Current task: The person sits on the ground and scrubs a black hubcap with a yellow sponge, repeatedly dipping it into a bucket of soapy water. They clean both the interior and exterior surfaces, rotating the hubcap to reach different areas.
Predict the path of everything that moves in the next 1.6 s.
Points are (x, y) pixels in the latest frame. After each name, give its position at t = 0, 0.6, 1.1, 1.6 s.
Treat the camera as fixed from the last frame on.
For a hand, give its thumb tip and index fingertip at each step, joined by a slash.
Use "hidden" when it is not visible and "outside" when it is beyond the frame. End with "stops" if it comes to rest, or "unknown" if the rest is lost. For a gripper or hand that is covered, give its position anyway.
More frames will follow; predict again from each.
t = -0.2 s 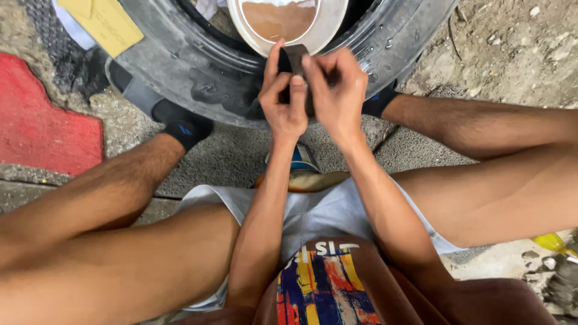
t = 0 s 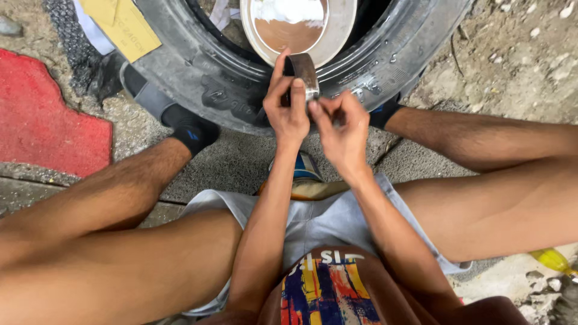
shiny metal ring with black interior: (303, 79) (309, 103) (315, 100) (307, 91)
small dark sandpaper piece: (335, 116) (312, 82) (328, 74) (331, 97)
left hand: (300, 82)/(304, 89) (291, 97)/(298, 73) (307, 99)/(315, 87) (289, 89)/(290, 63)
right hand: (314, 94)/(327, 104) (310, 89)/(314, 94) (315, 73)/(316, 73) (306, 84)/(317, 86)

